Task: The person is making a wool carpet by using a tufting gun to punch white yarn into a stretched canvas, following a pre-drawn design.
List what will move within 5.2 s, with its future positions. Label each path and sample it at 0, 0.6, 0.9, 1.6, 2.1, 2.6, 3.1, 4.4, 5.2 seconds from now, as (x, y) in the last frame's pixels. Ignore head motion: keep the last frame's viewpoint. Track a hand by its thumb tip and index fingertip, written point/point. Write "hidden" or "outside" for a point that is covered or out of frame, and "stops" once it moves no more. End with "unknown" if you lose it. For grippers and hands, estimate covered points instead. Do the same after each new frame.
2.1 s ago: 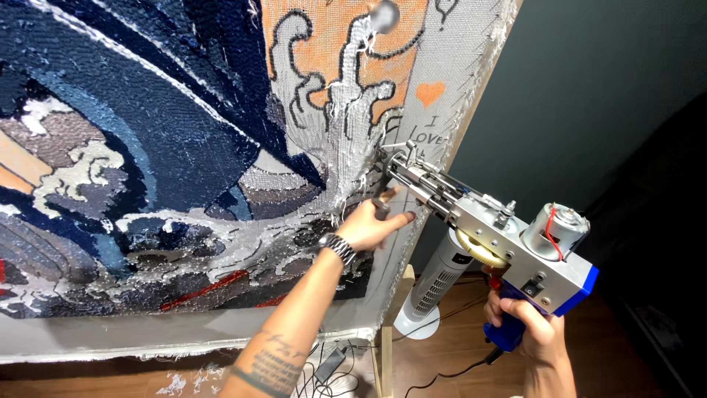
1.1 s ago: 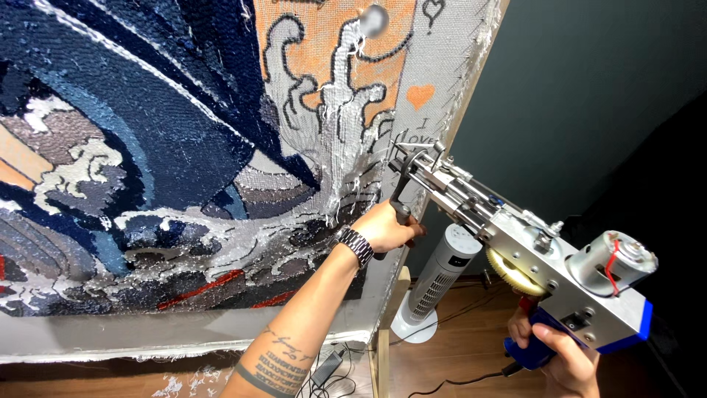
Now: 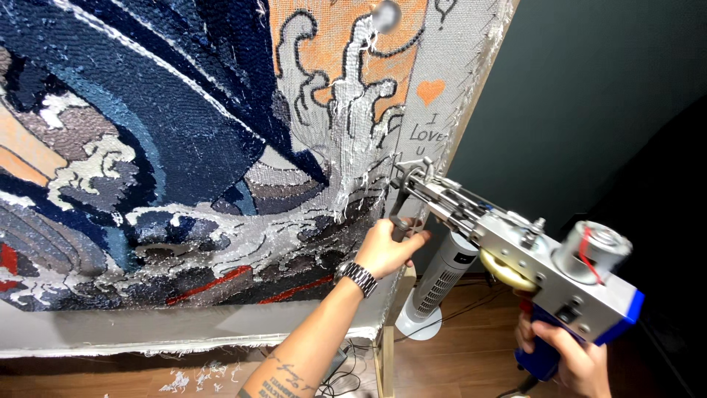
silver and blue tufting gun: (528, 256) (500, 239) (495, 235) (467, 237) (481, 235) (484, 232) (488, 232) (493, 230) (479, 240)
left hand: (429, 233)/(426, 236) (409, 224)/(405, 234) (402, 218)/(400, 231) (383, 210)/(377, 223) (383, 211)/(366, 227) (384, 210)/(366, 226) (388, 211)/(366, 227) (391, 212)/(367, 226) (383, 211)/(357, 225)
right hand: (537, 324)/(527, 310) (510, 301)/(508, 283) (505, 296)/(503, 268) (477, 295)/(486, 284) (483, 291)/(488, 286) (486, 291)/(479, 281) (495, 290)/(486, 275) (502, 288)/(490, 269) (478, 301)/(475, 290)

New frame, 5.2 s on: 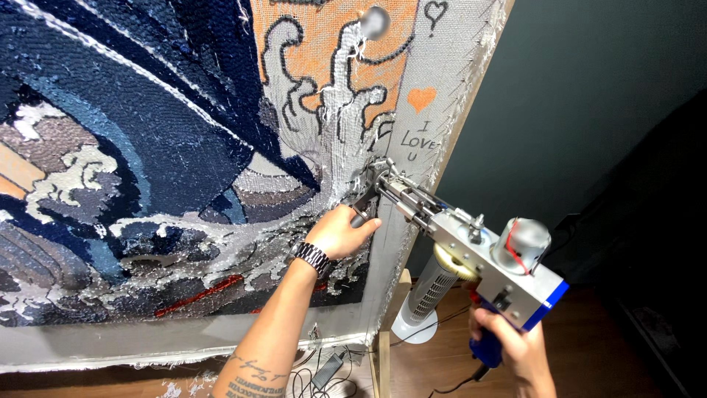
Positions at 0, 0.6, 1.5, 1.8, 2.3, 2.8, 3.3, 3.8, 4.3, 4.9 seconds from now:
silver and blue tufting gun: (477, 250) (448, 269) (464, 258) (490, 242) (497, 243) (490, 238) (493, 231) (502, 232) (529, 250) (530, 252)
left hand: (379, 221)/(352, 236) (369, 221)/(336, 231) (372, 221)/(347, 234) (383, 225)/(353, 237) (386, 225)/(365, 241) (381, 221)/(359, 233) (383, 211)/(357, 224) (402, 216)/(386, 206) (426, 230)/(428, 235) (421, 250)/(427, 252)
right hand: (478, 313)/(474, 301) (438, 327)/(441, 325) (462, 321)/(462, 311) (496, 306)/(478, 281) (505, 309)/(488, 287) (497, 304)/(485, 284) (500, 299)/(490, 277) (508, 299)/(505, 275) (536, 323)/(510, 288) (542, 328)/(514, 294)

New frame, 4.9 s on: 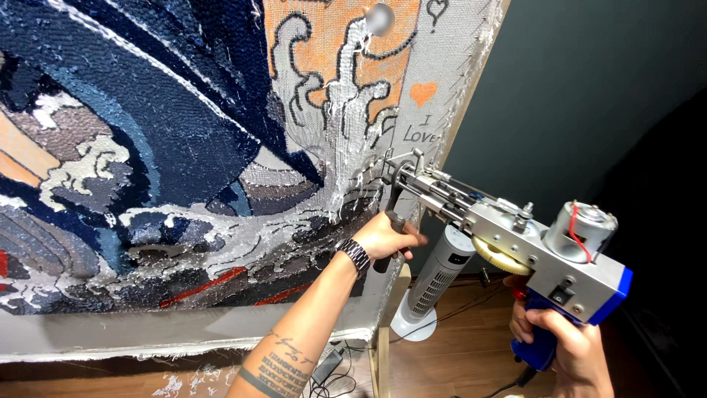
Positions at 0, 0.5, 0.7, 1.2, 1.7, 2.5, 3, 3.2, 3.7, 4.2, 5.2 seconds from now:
silver and blue tufting gun: (523, 242) (507, 231) (504, 228) (488, 223) (488, 223) (494, 221) (496, 227) (483, 239) (474, 245) (473, 244) (475, 253)
left hand: (419, 241)/(424, 243) (417, 242)/(412, 243) (416, 240)/(410, 243) (410, 221)/(404, 229) (402, 214)/(406, 204) (402, 215)/(400, 201) (401, 216)/(398, 202) (390, 221)/(392, 206) (382, 220)/(386, 205) (385, 218)/(386, 205) (387, 215)/(388, 226)
right hand: (532, 313)/(507, 282) (518, 300)/(498, 272) (516, 297)/(496, 270) (494, 286)/(484, 267) (494, 290)/(479, 269) (504, 289)/(502, 271) (507, 287)/(487, 260) (485, 297)/(470, 271) (475, 301)/(464, 280) (473, 301)/(463, 278) (474, 310)/(474, 300)

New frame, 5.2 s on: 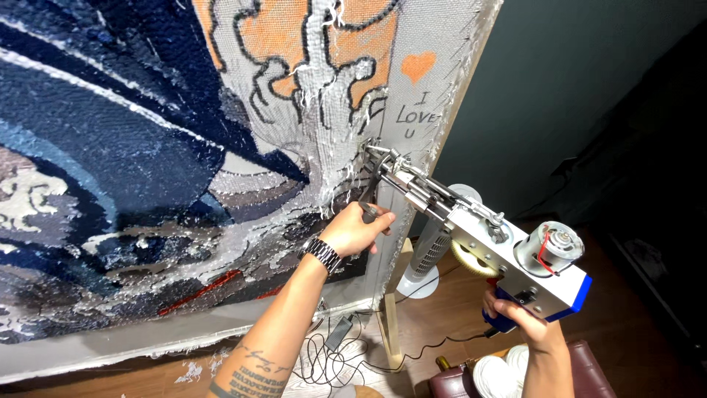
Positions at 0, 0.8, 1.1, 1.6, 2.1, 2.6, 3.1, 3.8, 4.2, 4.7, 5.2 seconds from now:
silver and blue tufting gun: (494, 245) (500, 240) (500, 236) (495, 238) (494, 233) (498, 224) (507, 219) (507, 215) (514, 210) (551, 234) (556, 245)
left hand: (392, 214)/(393, 222) (396, 213)/(395, 226) (395, 213)/(389, 235) (381, 218)/(360, 243) (377, 214)/(354, 241) (377, 203)/(353, 226) (378, 197)/(355, 224) (404, 189)/(407, 179) (407, 186)/(407, 179) (433, 214)/(423, 227) (437, 230)/(434, 235)
right hand: (496, 304)/(494, 293) (506, 303)/(495, 284) (505, 301)/(500, 286) (503, 311)/(496, 293) (500, 307)/(496, 292) (507, 299)/(506, 284) (516, 294)/(504, 272) (519, 295)/(517, 274) (526, 291)/(518, 266) (566, 323)/(548, 277) (572, 337)/(559, 290)

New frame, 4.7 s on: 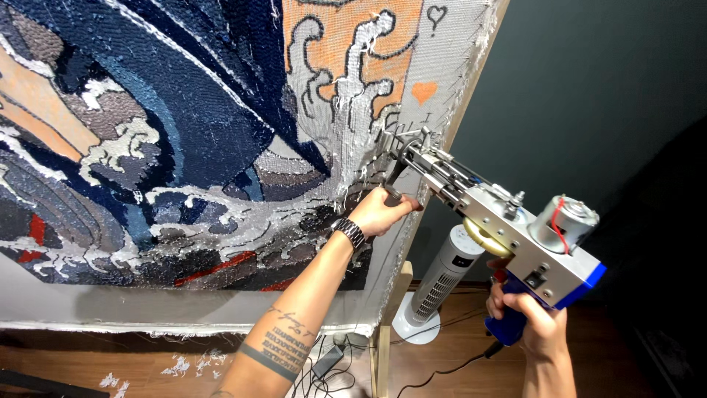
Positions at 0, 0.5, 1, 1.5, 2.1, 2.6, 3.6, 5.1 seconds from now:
silver and blue tufting gun: (506, 226) (510, 236) (485, 227) (475, 216) (474, 216) (481, 220) (483, 217) (495, 204)
left hand: (419, 202)/(409, 211) (420, 216)/(419, 224) (410, 212)/(408, 222) (400, 201)/(391, 216) (397, 197)/(398, 211) (397, 198)/(396, 199) (398, 196)/(399, 207) (415, 191)/(413, 194)
right hand: (509, 296)/(502, 262) (513, 309)/(509, 273) (490, 295)/(491, 276) (479, 279)/(482, 259) (478, 279)/(466, 265) (484, 281)/(480, 265) (488, 279)/(486, 256) (500, 272)/(493, 240)

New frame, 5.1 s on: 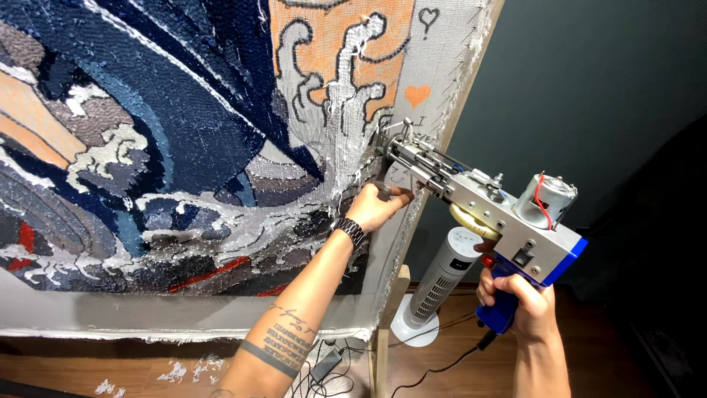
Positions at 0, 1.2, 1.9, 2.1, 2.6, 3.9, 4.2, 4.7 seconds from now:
silver and blue tufting gun: (493, 210) (531, 237) (497, 229) (495, 227) (487, 220) (480, 218) (484, 212) (490, 204)
left hand: (411, 196)/(409, 199) (423, 219)/(423, 223) (416, 228)/(410, 227) (416, 226)/(411, 226) (414, 217)/(408, 217) (393, 195)/(377, 214) (393, 188)/(379, 207) (397, 179)/(384, 204)
right hand: (498, 280)/(491, 248) (534, 313)/(509, 278) (503, 299)/(482, 273) (503, 296)/(484, 273) (492, 287)/(480, 271) (479, 281)/(478, 266) (482, 277)/(482, 259) (487, 270)/(484, 251)

